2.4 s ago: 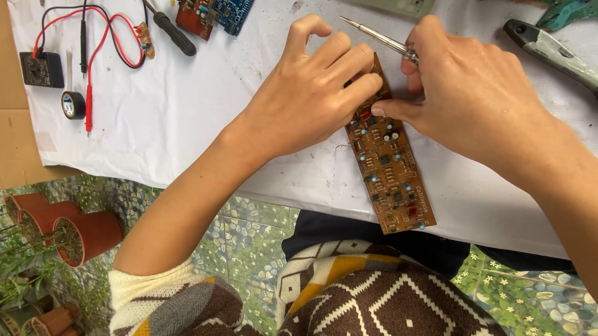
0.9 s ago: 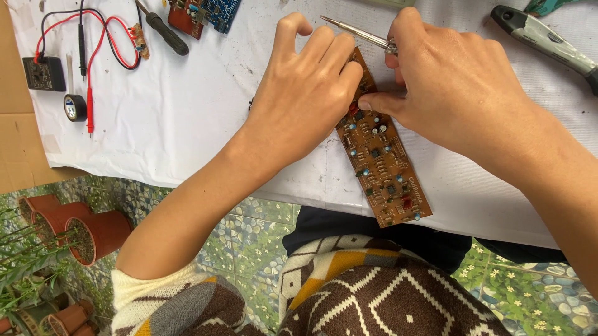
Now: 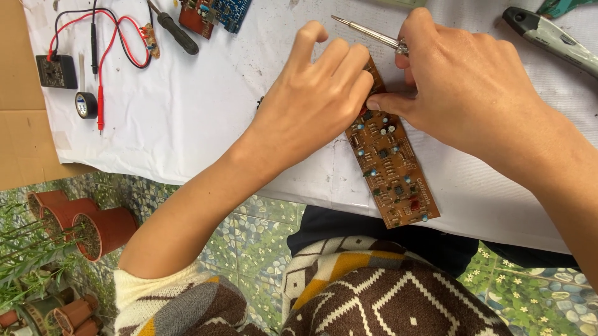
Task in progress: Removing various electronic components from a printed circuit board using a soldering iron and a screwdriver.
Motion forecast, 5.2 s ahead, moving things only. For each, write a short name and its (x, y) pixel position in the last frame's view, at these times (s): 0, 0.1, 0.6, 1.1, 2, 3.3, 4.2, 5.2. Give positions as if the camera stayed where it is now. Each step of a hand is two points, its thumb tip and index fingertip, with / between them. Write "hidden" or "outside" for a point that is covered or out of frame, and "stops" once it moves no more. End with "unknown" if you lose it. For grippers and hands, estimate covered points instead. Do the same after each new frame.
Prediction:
left hand: (353, 63)/(342, 96) (355, 66)/(343, 96) (358, 71)/(344, 94) (363, 69)/(343, 94) (346, 65)/(342, 98) (343, 61)/(337, 90) (353, 67)/(342, 98) (337, 62)/(337, 98)
right hand: (377, 100)/(422, 59) (376, 95)/(424, 62) (385, 91)/(425, 62) (387, 87)/(426, 62) (375, 93)/(412, 54) (373, 102)/(411, 53) (373, 95)/(409, 51) (378, 100)/(405, 47)

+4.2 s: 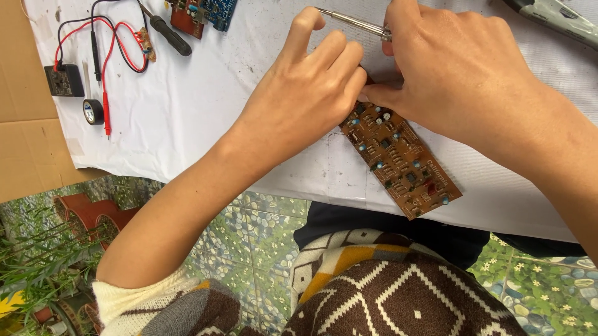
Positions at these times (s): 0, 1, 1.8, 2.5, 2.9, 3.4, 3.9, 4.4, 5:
left hand: (340, 56)/(332, 90) (325, 52)/(327, 89) (340, 47)/(336, 81) (330, 53)/(329, 87) (330, 50)/(330, 83) (333, 51)/(333, 80) (324, 53)/(327, 87) (319, 55)/(320, 92) (337, 57)/(330, 91)
right hand: (367, 84)/(403, 34) (373, 89)/(399, 30) (364, 89)/(401, 38) (378, 86)/(405, 53) (376, 88)/(405, 55) (375, 86)/(398, 42) (378, 89)/(407, 55) (374, 91)/(402, 45) (376, 86)/(398, 40)

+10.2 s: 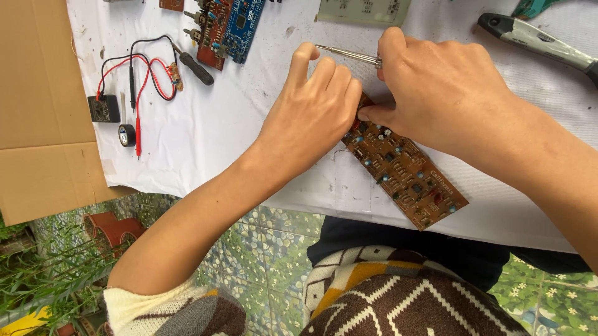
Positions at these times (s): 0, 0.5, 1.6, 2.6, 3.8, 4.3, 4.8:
left hand: (334, 80)/(334, 109) (332, 80)/(332, 110) (340, 84)/(335, 107) (345, 82)/(338, 109) (317, 95)/(320, 105) (328, 83)/(328, 117) (331, 83)/(333, 105)

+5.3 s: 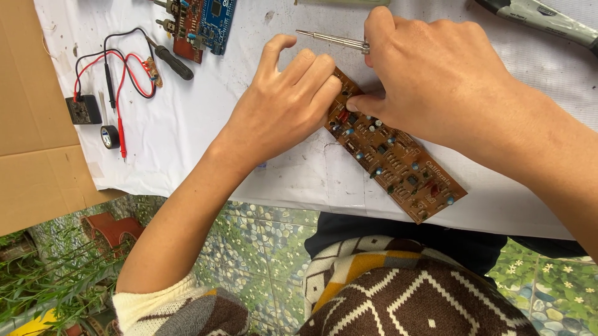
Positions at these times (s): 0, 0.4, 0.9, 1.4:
long brown circuit board: (384, 144) (376, 140) (373, 135) (348, 114)
clear-handled tester screwdriver: (364, 47) (384, 34) outside (466, 30)
left hand: (312, 75)/(316, 99) (318, 123)/(316, 60) (327, 124)/(313, 69) (302, 107)/(302, 84)
right hand: (358, 98)/(394, 56) (369, 66)/(384, 29) (439, 0)/outside outside

